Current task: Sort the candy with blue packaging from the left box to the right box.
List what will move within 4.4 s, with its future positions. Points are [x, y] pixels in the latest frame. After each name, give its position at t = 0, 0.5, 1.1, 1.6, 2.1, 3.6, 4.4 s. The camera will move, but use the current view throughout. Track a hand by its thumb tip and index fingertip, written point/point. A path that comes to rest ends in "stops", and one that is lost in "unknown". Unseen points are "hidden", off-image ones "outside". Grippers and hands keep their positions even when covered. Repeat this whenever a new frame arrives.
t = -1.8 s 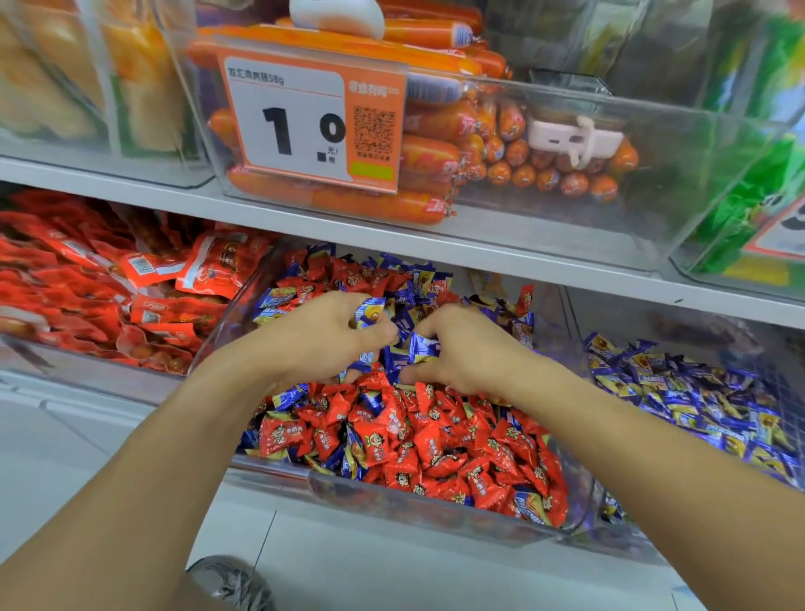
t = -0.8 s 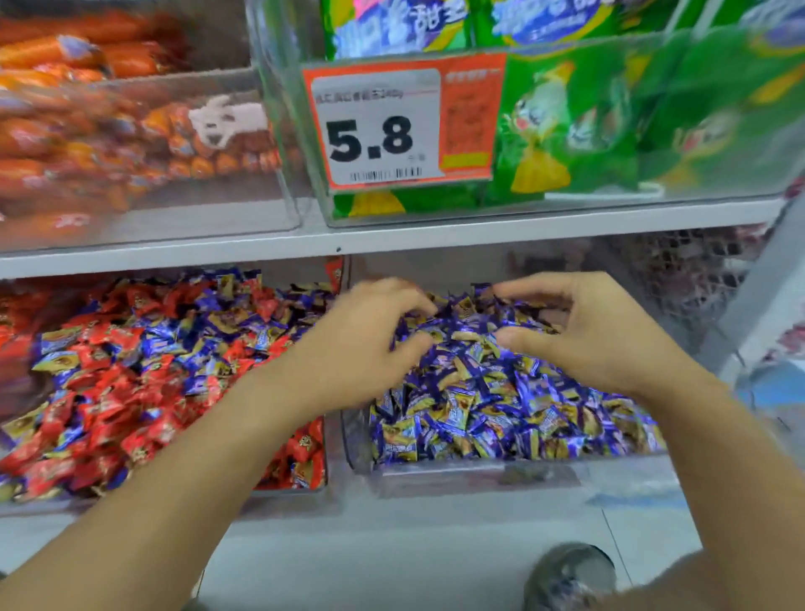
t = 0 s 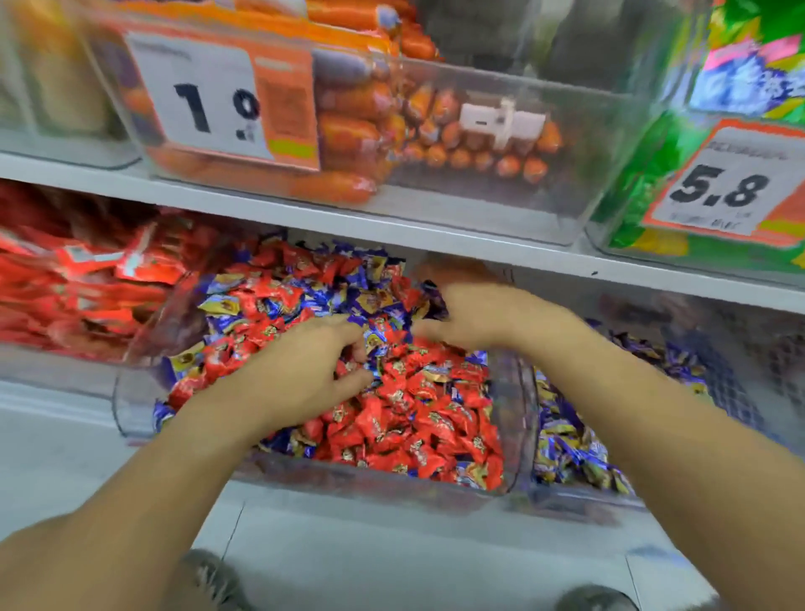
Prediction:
bunch of blue-wrapped candies: hidden hidden [360, 362] [376, 338] [354, 310] [375, 325] [406, 333]
bunch of blue-wrapped candies: hidden [415, 312] [434, 355] [449, 318] [435, 354] [468, 312] [512, 332]
left hand: [373, 372]/[362, 360] [394, 350]/[382, 295] [386, 383]/[397, 320] [372, 329]/[379, 328] [378, 301]/[355, 310] [389, 324]/[393, 315] [428, 330]/[420, 332]
right hand: [414, 333]/[420, 296] [406, 347]/[408, 318] [432, 378]/[405, 350] [423, 322]/[417, 330] [396, 384]/[417, 374] [445, 323]/[437, 318] [504, 322]/[493, 326]

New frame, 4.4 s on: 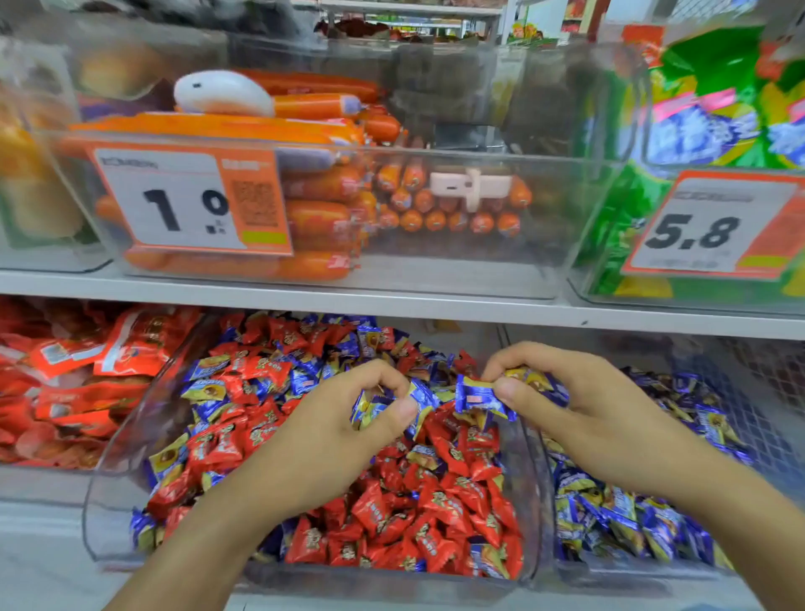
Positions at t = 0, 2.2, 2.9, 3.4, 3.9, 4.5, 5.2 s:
bunch of blue-wrapped candies: hidden hidden hidden [401, 428] [296, 380] [329, 376] [376, 373]
bunch of blue-wrapped candies: hidden [431, 377] [446, 394] [444, 424] [389, 346] [375, 364] [474, 384]
left hand: [417, 401]/[410, 401] [421, 437]/[422, 417] [442, 451]/[417, 448] [424, 440]/[406, 427] [290, 343]/[301, 372] [353, 390]/[335, 354] [378, 344]/[375, 380]
right hand: [495, 384]/[485, 387] [403, 390]/[404, 379] [433, 402]/[429, 402] [428, 469]/[420, 423] [388, 356]/[375, 356] [356, 386]/[360, 341] [453, 393]/[453, 363]

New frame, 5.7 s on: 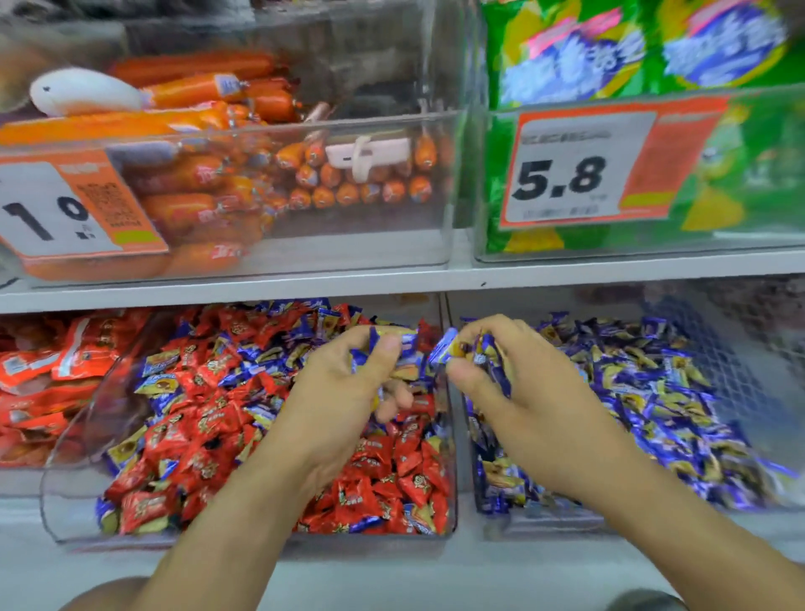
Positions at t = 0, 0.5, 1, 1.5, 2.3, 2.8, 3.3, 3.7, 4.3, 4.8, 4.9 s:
bunch of blue-wrapped candies: [395, 353] [575, 350] hidden hidden hidden hidden hidden hidden hidden hidden hidden
bunch of blue-wrapped candies: [468, 354] [633, 341] hidden hidden hidden hidden hidden hidden hidden hidden hidden
bunch of blue-wrapped candies: hidden hidden hidden hidden hidden hidden [309, 395] [328, 385] [309, 360] [289, 352] [302, 360]
bunch of blue-wrapped candies: hidden hidden hidden hidden [347, 402] [359, 397] [360, 389] [363, 349] [372, 359] [392, 367] [390, 377]
left hand: [399, 334]/[413, 344] [577, 354]/[610, 327] [363, 407]/[360, 394] [249, 387]/[252, 387] [264, 383]/[269, 343] [284, 406]/[306, 380] [325, 404]/[337, 359] [343, 394]/[344, 361] [328, 357]/[312, 371] [304, 333]/[291, 377] [326, 352]/[323, 372]
right hand: [449, 359]/[449, 347] [600, 381]/[586, 302] [497, 372]/[474, 373] [281, 340]/[267, 327] [335, 433]/[317, 384] [370, 408]/[346, 383] [356, 397]/[351, 380] [360, 355]/[357, 336] [370, 365]/[371, 355] [404, 363]/[376, 360] [387, 398]/[370, 373]

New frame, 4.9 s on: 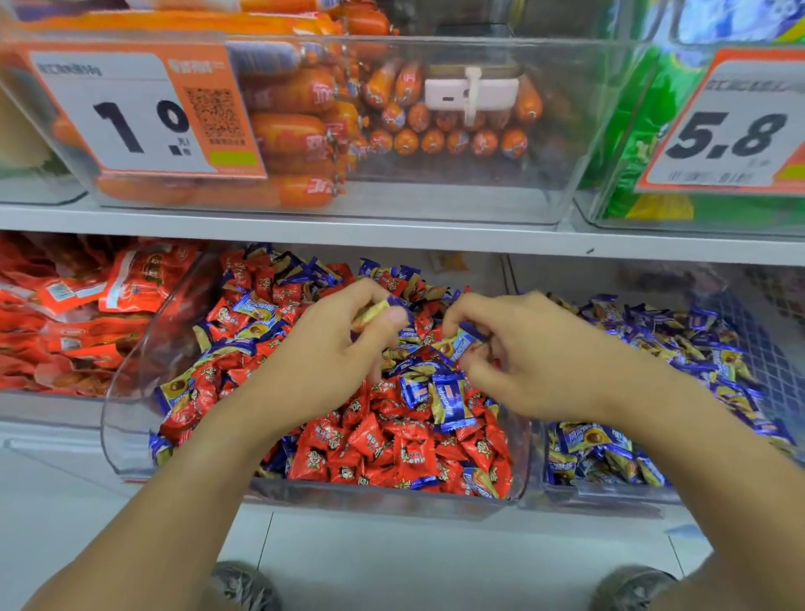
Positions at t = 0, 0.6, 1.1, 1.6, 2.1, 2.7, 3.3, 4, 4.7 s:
bunch of blue-wrapped candies: [377, 315] [402, 367] [386, 372] [374, 342] [435, 368] [362, 329] [412, 343] hidden hidden
bunch of blue-wrapped candies: [462, 341] [458, 339] [440, 372] [436, 355] [494, 303] [503, 313] [532, 317] hidden hidden
left hand: [405, 308]/[396, 329] [436, 400]/[420, 367] [402, 383]/[388, 366] [392, 346]/[367, 343] [446, 378]/[434, 365] [373, 339]/[360, 323] [422, 353]/[407, 343] [590, 340]/[591, 309] [366, 370]/[365, 367]
right hand: [460, 362]/[444, 336] [452, 360]/[431, 330] [426, 426]/[414, 351] [416, 365]/[417, 364] [487, 315]/[485, 309] [501, 332]/[502, 339] [534, 330]/[531, 337] [676, 316]/[661, 307] [372, 365]/[364, 329]

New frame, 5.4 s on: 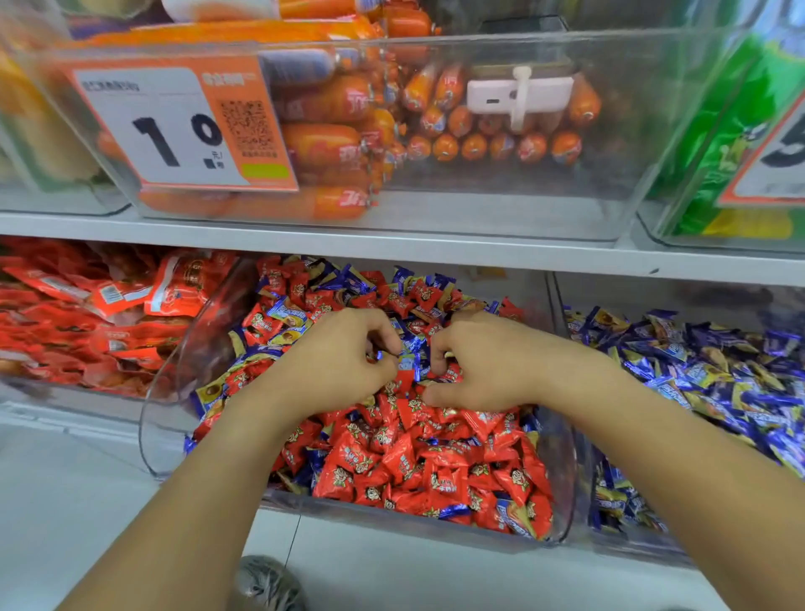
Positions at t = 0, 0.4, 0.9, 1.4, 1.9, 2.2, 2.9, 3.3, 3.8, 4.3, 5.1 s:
bunch of blue-wrapped candies: [385, 350] [401, 361] [296, 310] [350, 344] hidden hidden hidden hidden [479, 341] hidden hidden
bunch of blue-wrapped candies: hidden [463, 337] [402, 304] [398, 313] [449, 316] [441, 305] [456, 336] [471, 293] [615, 336] hidden hidden
left hand: [396, 358]/[400, 349] [406, 374]/[415, 354] [336, 303]/[307, 306] [348, 349]/[357, 328] [372, 341]/[369, 336] [378, 305]/[367, 299] [412, 323]/[388, 319] [417, 312]/[390, 307] [522, 324]/[515, 341] [706, 377]/[690, 288] [393, 363]/[398, 340]
right hand: [419, 392]/[437, 371] [438, 357]/[443, 353] [398, 305]/[391, 288] [396, 324]/[398, 313] [436, 331]/[432, 300] [434, 315]/[412, 290] [434, 364]/[451, 335] [433, 314]/[456, 316] [602, 314]/[626, 376] [758, 387]/[782, 313] [473, 384]/[452, 346]

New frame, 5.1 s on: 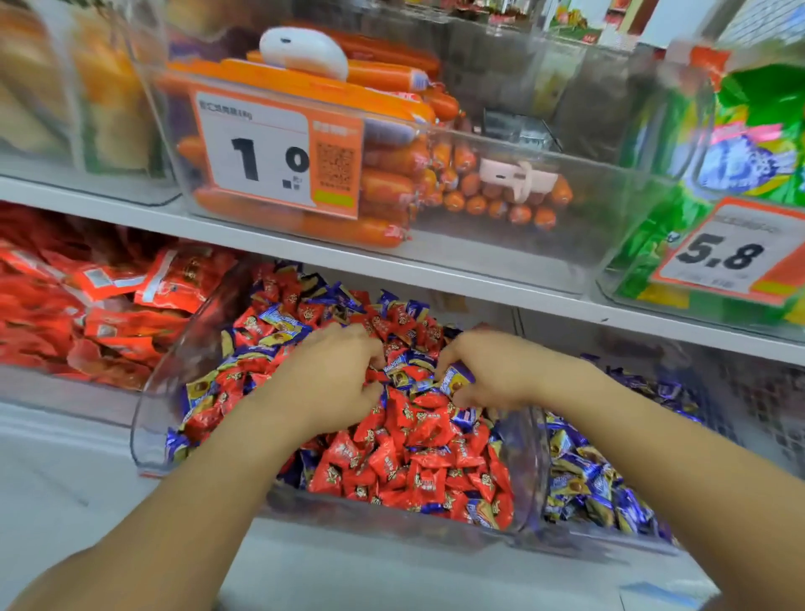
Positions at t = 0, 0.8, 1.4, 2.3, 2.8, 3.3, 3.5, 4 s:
bunch of blue-wrapped candies: hidden hidden [436, 386] [382, 320] [364, 320] [369, 322] [345, 319] [342, 361]
bunch of blue-wrapped candies: [455, 379] [477, 384] [457, 361] [437, 354] [413, 373] [416, 358] [412, 375] [408, 373]
left hand: [382, 376]/[385, 357] [426, 411]/[427, 382] [465, 403]/[444, 358] [385, 319]/[383, 297] [369, 294]/[371, 310] [374, 298]/[369, 327] [378, 314]/[364, 331] [366, 376]/[352, 368]
right hand: [449, 401]/[431, 367] [477, 409]/[452, 376] [451, 382]/[435, 364] [426, 376]/[419, 342] [427, 392]/[384, 369] [406, 373]/[387, 368] [393, 361]/[379, 370] [399, 393]/[387, 376]

